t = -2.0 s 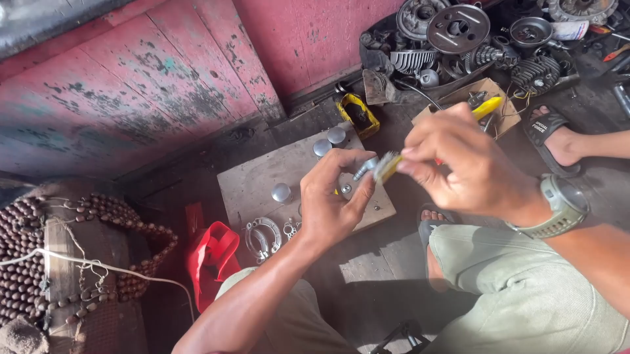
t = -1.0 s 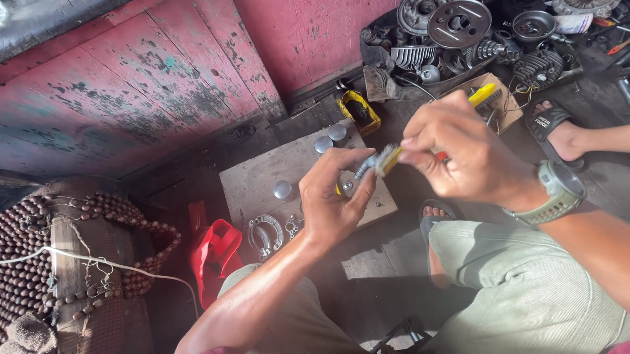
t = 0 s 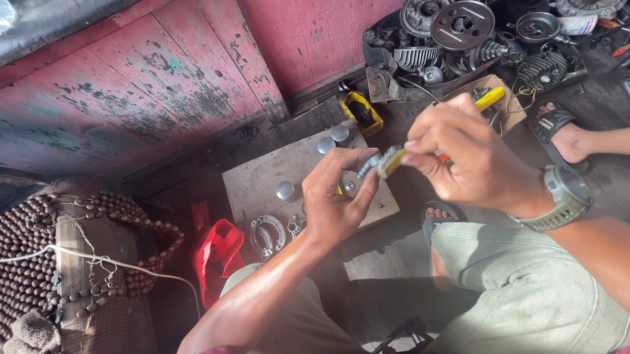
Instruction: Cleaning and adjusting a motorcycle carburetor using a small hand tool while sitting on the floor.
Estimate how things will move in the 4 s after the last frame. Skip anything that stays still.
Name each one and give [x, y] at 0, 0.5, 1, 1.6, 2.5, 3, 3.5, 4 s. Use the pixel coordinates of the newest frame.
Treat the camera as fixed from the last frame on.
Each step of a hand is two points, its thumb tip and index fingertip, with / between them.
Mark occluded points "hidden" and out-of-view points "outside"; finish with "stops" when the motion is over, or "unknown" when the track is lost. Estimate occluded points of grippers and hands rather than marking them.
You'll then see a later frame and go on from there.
right hand: [400, 158]/[424, 155] [406, 145]/[428, 145] [398, 163]/[423, 162] [405, 148]/[426, 144] [408, 145]/[427, 144] [399, 163]/[421, 158] [399, 167]/[423, 164] [399, 169]/[422, 166]

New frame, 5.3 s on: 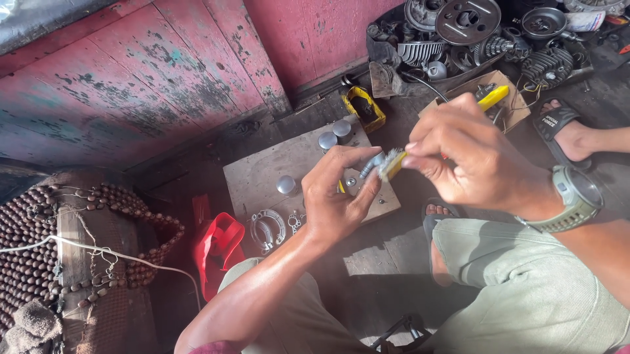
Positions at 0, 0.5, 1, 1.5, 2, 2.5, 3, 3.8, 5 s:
yellow toothbrush: [395, 163] [401, 154] [401, 149] [394, 164] [393, 169] [397, 163] [400, 154] [401, 150] [399, 168]
right hand: [401, 161]/[428, 158] [409, 147]/[429, 146] [409, 143]/[430, 142] [401, 162]/[425, 159] [401, 167]/[425, 166] [404, 161]/[430, 161] [408, 145]/[433, 148] [409, 142]/[432, 143] [407, 166]/[429, 164]

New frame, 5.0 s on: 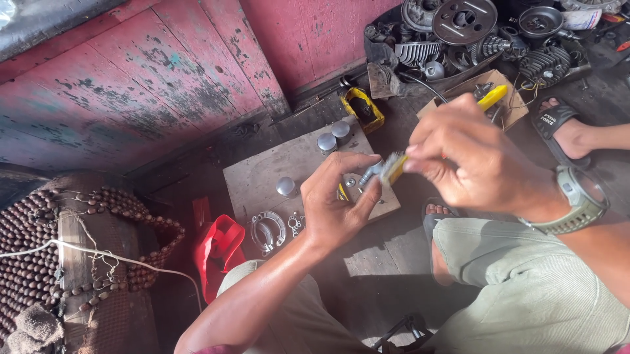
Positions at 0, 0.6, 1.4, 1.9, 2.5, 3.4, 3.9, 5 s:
yellow toothbrush: [396, 168] [390, 176] [394, 169] [399, 152] [392, 165] [384, 179] [387, 170] [388, 173]
right hand: [403, 166]/[426, 164] [400, 172]/[419, 169] [402, 165]/[428, 163] [406, 148]/[427, 145] [400, 163]/[423, 161] [393, 175]/[413, 173] [393, 170]/[419, 168] [395, 172]/[421, 168]

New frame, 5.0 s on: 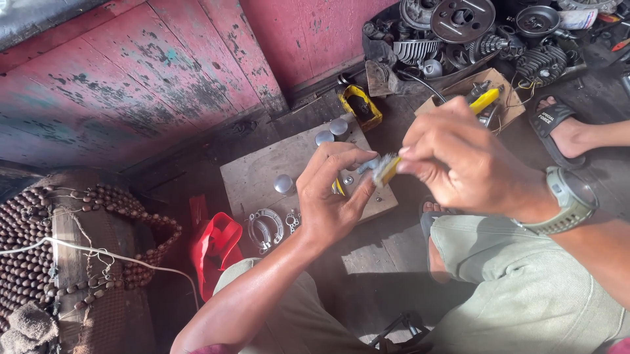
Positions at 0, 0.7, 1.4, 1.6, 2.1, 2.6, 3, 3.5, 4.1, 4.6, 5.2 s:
yellow toothbrush: [388, 169] [394, 150] [385, 175] [389, 165] [394, 156] [393, 152] [391, 156] [386, 166] [392, 155] [386, 165] [391, 153]
right hand: [395, 168]/[420, 165] [402, 142]/[427, 143] [393, 172]/[411, 168] [396, 167]/[417, 165] [402, 154]/[424, 154] [402, 142]/[426, 144] [397, 148]/[423, 149] [391, 167]/[414, 165] [398, 151]/[423, 150] [394, 166]/[414, 163] [398, 151]/[418, 147]

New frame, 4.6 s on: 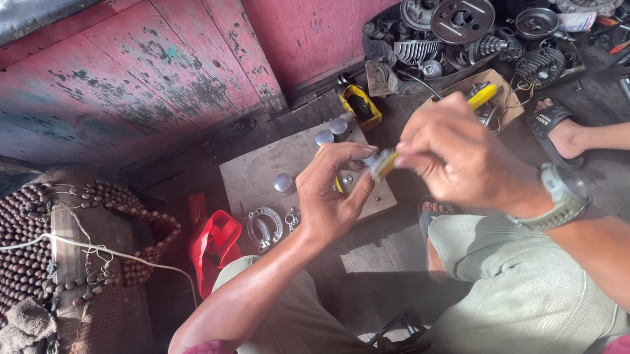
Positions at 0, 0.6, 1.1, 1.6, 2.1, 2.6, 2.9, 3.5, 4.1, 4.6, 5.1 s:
yellow toothbrush: [386, 163] [391, 151] [382, 170] [386, 162] [385, 162] [381, 171] [382, 171] [382, 172] [380, 174] [386, 155] [386, 149]
right hand: [394, 164]/[414, 161] [398, 149]/[418, 145] [390, 169]/[412, 168] [394, 160]/[414, 159] [394, 157]/[412, 153] [390, 169]/[414, 167] [389, 167]/[411, 165] [390, 170]/[412, 166] [390, 172]/[411, 167] [395, 154]/[411, 150] [396, 142]/[411, 139]

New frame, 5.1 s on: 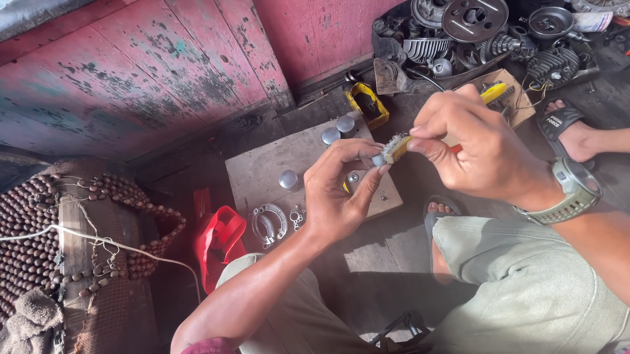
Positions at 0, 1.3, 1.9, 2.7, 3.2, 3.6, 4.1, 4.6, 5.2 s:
yellow toothbrush: [399, 148] [392, 167] [395, 160] [400, 150] [391, 164] [398, 155] [395, 156] [389, 167] [385, 173]
left hand: [384, 165]/[378, 153] [376, 164]/[378, 149] [379, 164]/[379, 144] [375, 160]/[382, 136] [373, 157]/[381, 139] [374, 159]/[386, 147] [373, 157]/[387, 150] [373, 159]/[383, 149] [373, 157]/[379, 148]
right hand: [409, 141]/[424, 138] [401, 165]/[418, 159] [403, 160]/[423, 154] [408, 147]/[426, 143] [398, 163]/[423, 161] [403, 152]/[426, 147] [402, 152]/[426, 147] [395, 168]/[417, 165] [392, 167]/[416, 166]

